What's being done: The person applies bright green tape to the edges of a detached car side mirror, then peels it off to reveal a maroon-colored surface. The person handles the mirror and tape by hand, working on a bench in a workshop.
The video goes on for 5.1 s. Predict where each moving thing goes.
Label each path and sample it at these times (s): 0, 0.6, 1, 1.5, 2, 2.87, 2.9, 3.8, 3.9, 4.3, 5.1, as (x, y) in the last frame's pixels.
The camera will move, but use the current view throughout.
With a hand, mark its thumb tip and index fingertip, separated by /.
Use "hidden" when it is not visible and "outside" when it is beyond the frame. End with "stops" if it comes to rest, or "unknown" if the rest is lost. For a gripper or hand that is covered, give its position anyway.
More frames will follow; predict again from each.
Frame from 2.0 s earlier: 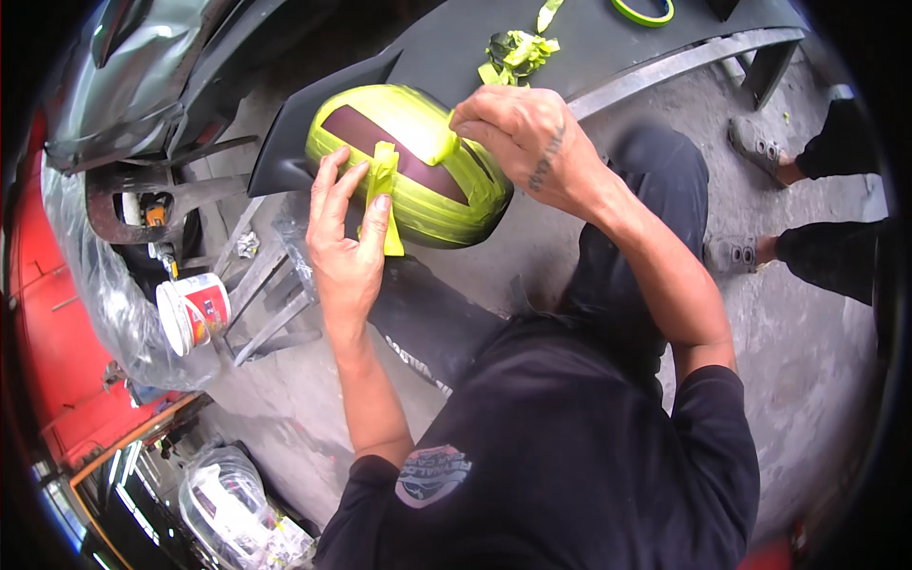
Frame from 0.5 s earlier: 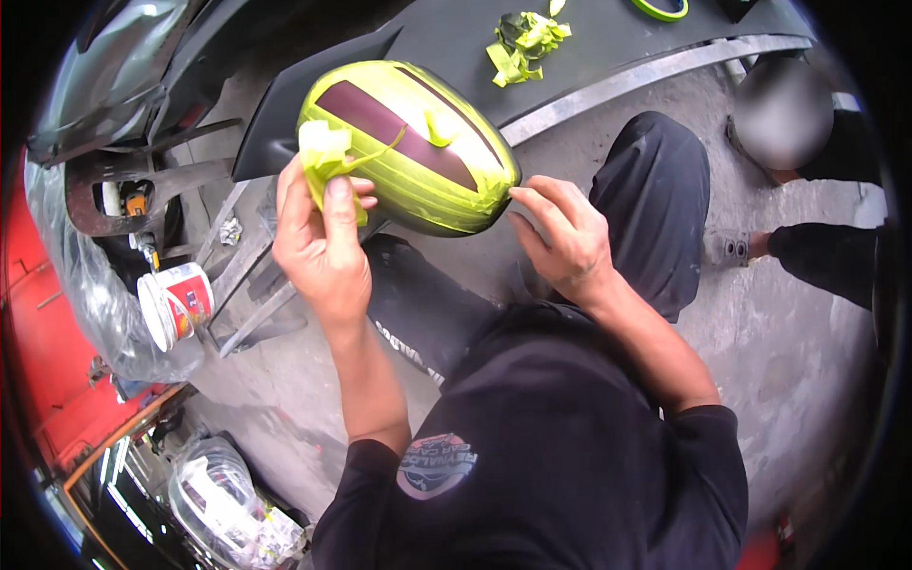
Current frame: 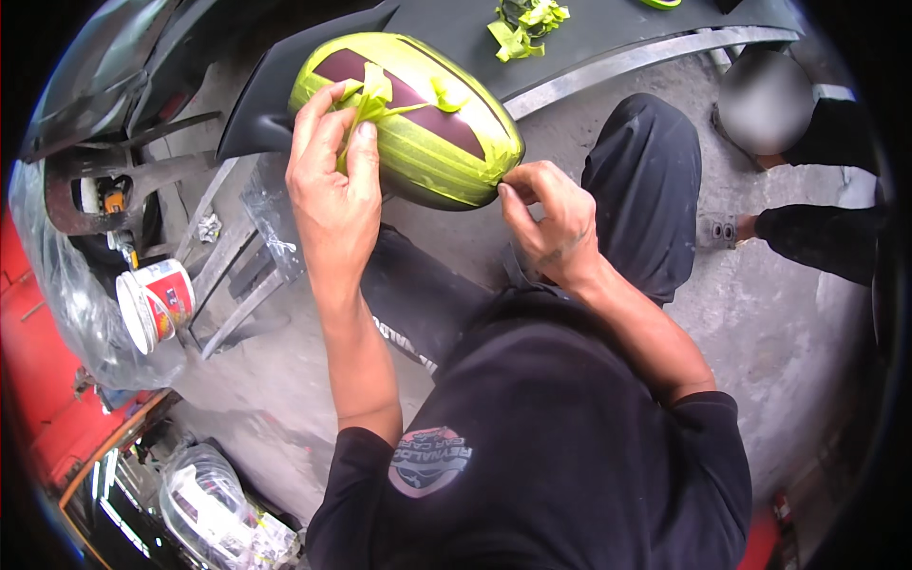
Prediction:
wad of peeled green masking tape: (369, 100) (391, 101) (379, 101) (253, 131) (390, 102) (424, 76) (426, 70) (333, 101) (348, 98) (368, 89) (208, 195)
left hand: (363, 126)/(361, 109) (381, 124)/(379, 105) (367, 127)/(367, 108) (269, 150)/(275, 128) (385, 120)/(390, 103) (400, 87)/(403, 81) (400, 87)/(403, 84) (343, 121)/(346, 89) (354, 122)/(356, 93) (369, 119)/(367, 91) (223, 194)/(237, 157)
right hand: (506, 192)/(515, 181) (518, 175)/(531, 176) (511, 181)/(519, 175) (518, 171)/(532, 166) (520, 167)/(520, 146) (503, 91)/(477, 55) (523, 95)/(501, 56) (511, 191)/(511, 178) (514, 194)/(510, 181) (517, 184)/(512, 181) (513, 173)/(505, 163)

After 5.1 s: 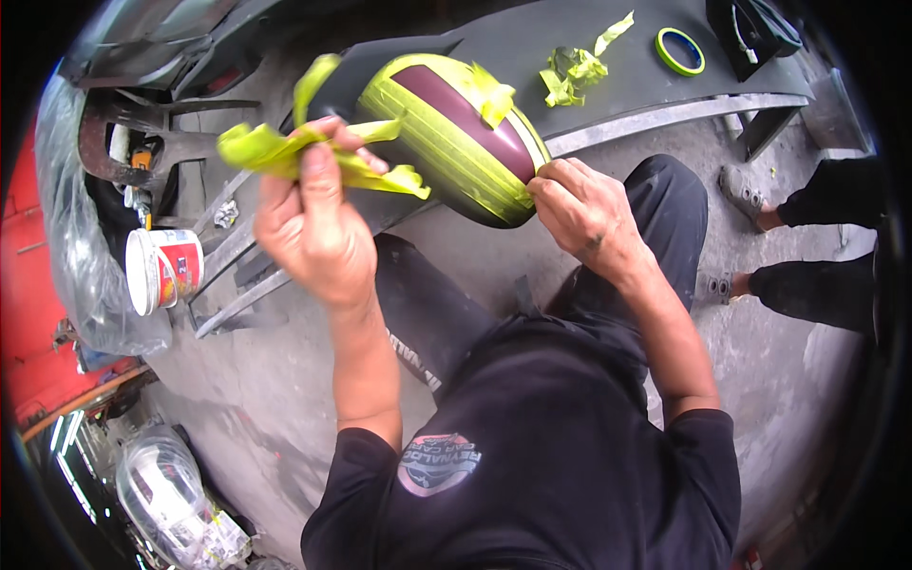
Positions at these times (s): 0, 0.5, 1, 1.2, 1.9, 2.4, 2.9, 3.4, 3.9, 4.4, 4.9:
wad of peeled green masking tape: (292, 148) (416, 133) (216, 111) (151, 115) (455, 96) (382, 149) (391, 214) (462, 196) (455, 110) (414, 96) (424, 280)
left hand: (309, 151)/(327, 124) (422, 126)/(414, 99) (202, 100)/(207, 85) (117, 115)/(122, 90) (429, 105)/(441, 80) (379, 164)/(387, 147) (376, 218)/(380, 205) (437, 221)/(438, 193) (426, 133)/(432, 91) (403, 91)/(419, 84) (412, 261)/(416, 260)
right hand: (544, 202)/(540, 191) (421, 83)/(410, 69) (497, 124)/(493, 99) (485, 99)/(488, 95) outside (401, 156)/(378, 118) (401, 73)/(388, 56) (460, 43)/(459, 58) (507, 34)/(508, 48) (441, 60)/(444, 73) (462, 72)/(471, 78)

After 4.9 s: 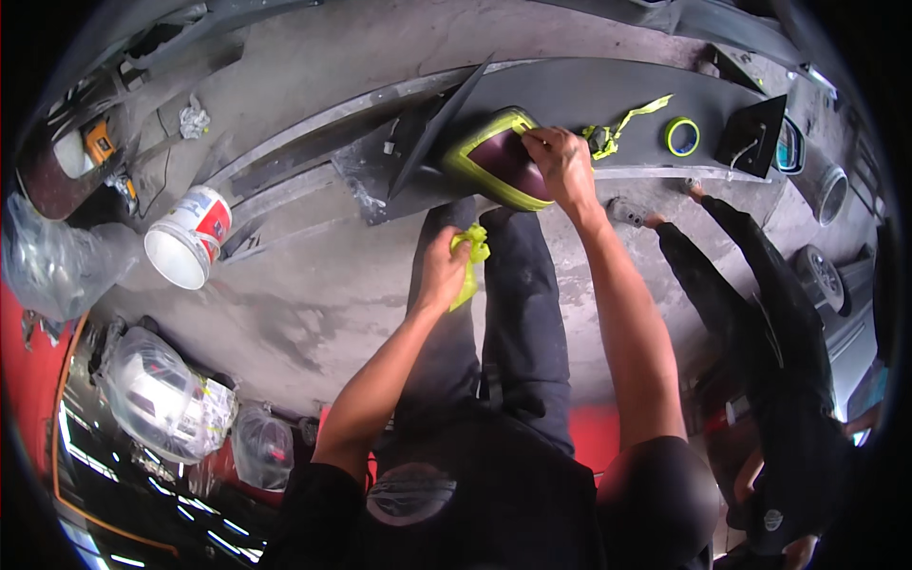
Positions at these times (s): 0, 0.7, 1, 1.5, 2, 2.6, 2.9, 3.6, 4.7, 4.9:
wad of peeled green masking tape: (472, 254) (489, 243) (492, 246) (517, 187) (508, 169) (500, 198) (505, 222) (548, 271) (513, 253) (511, 261)
left hand: (464, 241)/(463, 235) (486, 240)/(480, 230) (488, 242)/(483, 232) (510, 188)/(506, 178) (506, 156)/(503, 141) (489, 183)/(489, 173) (504, 215)/(503, 206) (551, 262)/(548, 248) (508, 253)/(508, 242) (504, 260)/(505, 247)
right hand: (528, 142)/(530, 137) (521, 125)/(524, 125) (522, 123)/(525, 124) (519, 126)/(527, 122) (617, 185)/(606, 183) (626, 230)/(616, 225) (648, 229)/(644, 221) (573, 212)/(574, 210) (535, 249)/(531, 243) (539, 261)/(535, 253)

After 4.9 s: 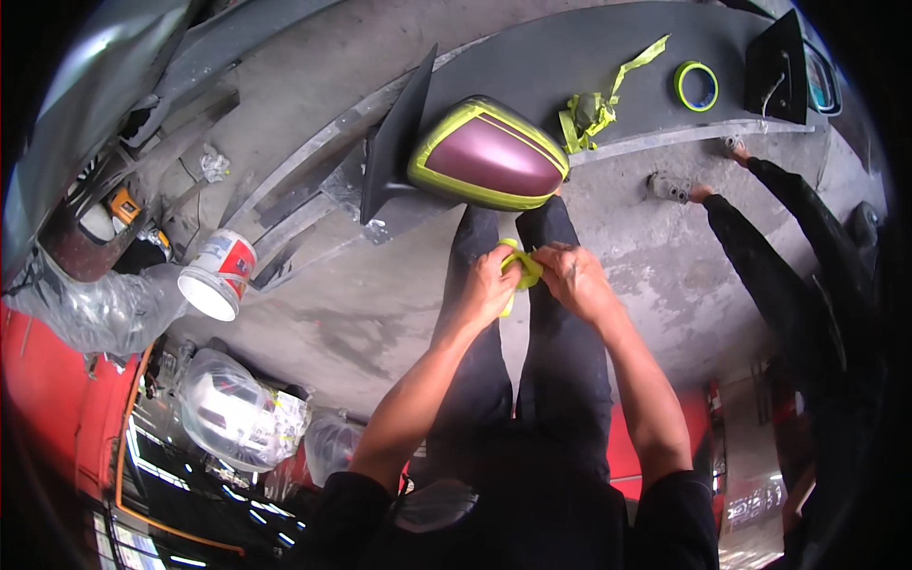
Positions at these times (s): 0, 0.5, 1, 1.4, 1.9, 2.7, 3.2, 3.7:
wad of peeled green masking tape: (519, 266) (489, 266) (491, 256) (487, 254) (489, 253) (530, 256) (573, 231) (563, 241)
left hand: (513, 265)/(514, 250) (482, 270)/(477, 261) (487, 263)/(482, 255) (487, 262)/(480, 253) (486, 263)/(482, 251) (525, 255)/(530, 243) (574, 231)/(578, 229) (556, 245)/(550, 239)
right hand: (547, 264)/(541, 255) (494, 108)/(499, 104) (497, 108)/(503, 101) (498, 107)/(503, 98) (490, 113)/(495, 102) (633, 183)/(623, 190) (613, 231)/(607, 233) (569, 261)/(571, 249)

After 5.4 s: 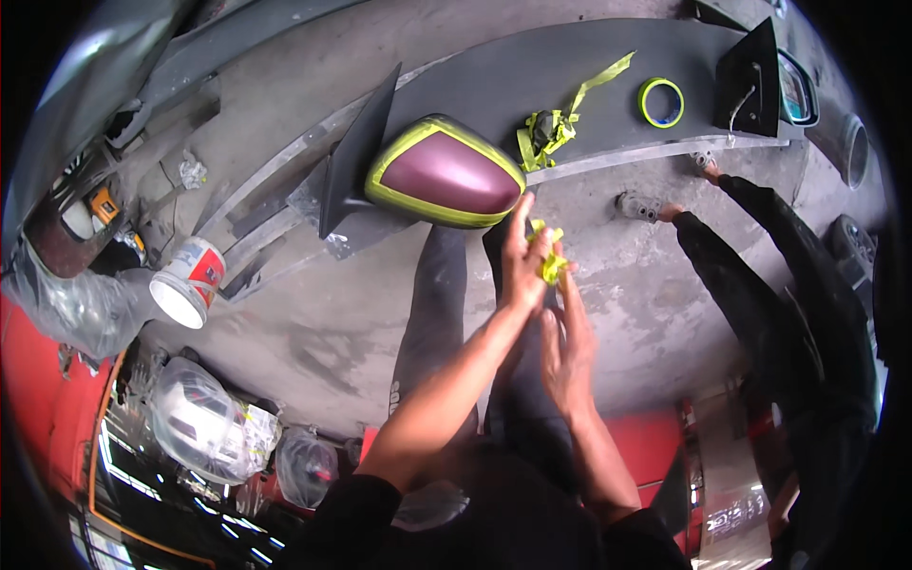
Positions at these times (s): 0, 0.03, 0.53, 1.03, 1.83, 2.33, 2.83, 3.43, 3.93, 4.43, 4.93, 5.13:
wad of peeled green masking tape: (550, 259) (546, 252) (542, 218) (597, 179) (582, 120) (595, 127) stops
left hand: (542, 228)/(550, 217) (542, 222)/(547, 204) (528, 169)/(523, 146) (589, 175)/(583, 155) (585, 183)/(577, 147) (607, 168)/(605, 140) (547, 240)/(550, 232) (391, 186)/(392, 187) (379, 172)/(384, 179) (368, 172)/(372, 176) (374, 196)/(365, 177) (377, 189)/(373, 182)
right hand: (551, 311)/(562, 272) (555, 315)/(568, 277) (525, 283)/(549, 225) (596, 204)/(598, 185) (598, 131)/(609, 116) (603, 145)/(607, 129) (609, 172)/(607, 165) (428, 209)/(428, 195) (528, 330)/(529, 311) (516, 313)/(523, 301) (522, 300)/(526, 294) (523, 299)/(528, 294)

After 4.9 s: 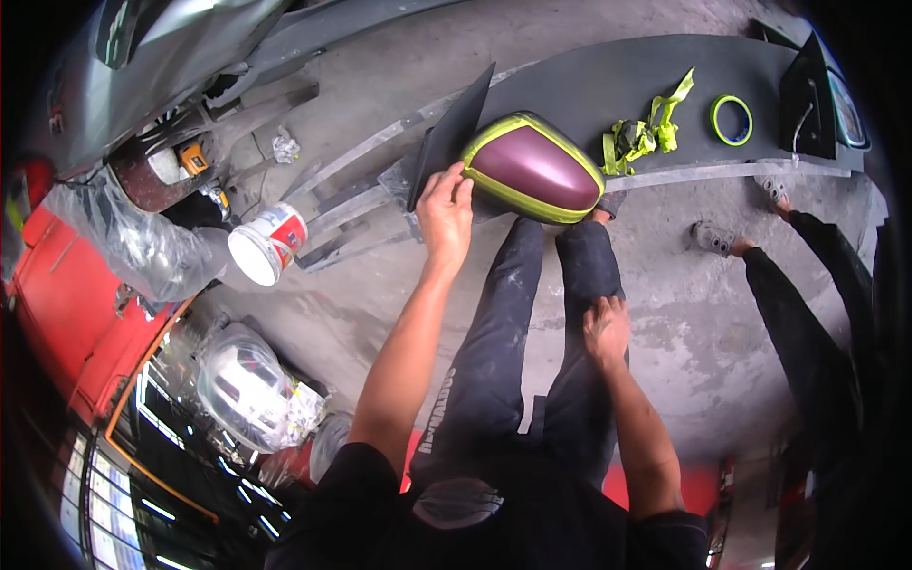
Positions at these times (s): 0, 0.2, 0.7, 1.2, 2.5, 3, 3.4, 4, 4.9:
left hand: (462, 182)/(456, 164) (466, 175)/(463, 168) (477, 207)/(474, 205) (465, 167)/(470, 172) (459, 177)/(462, 179) (458, 172)/(461, 175) (456, 171)/(461, 178) (453, 169)/(457, 178) (458, 175)/(459, 177)

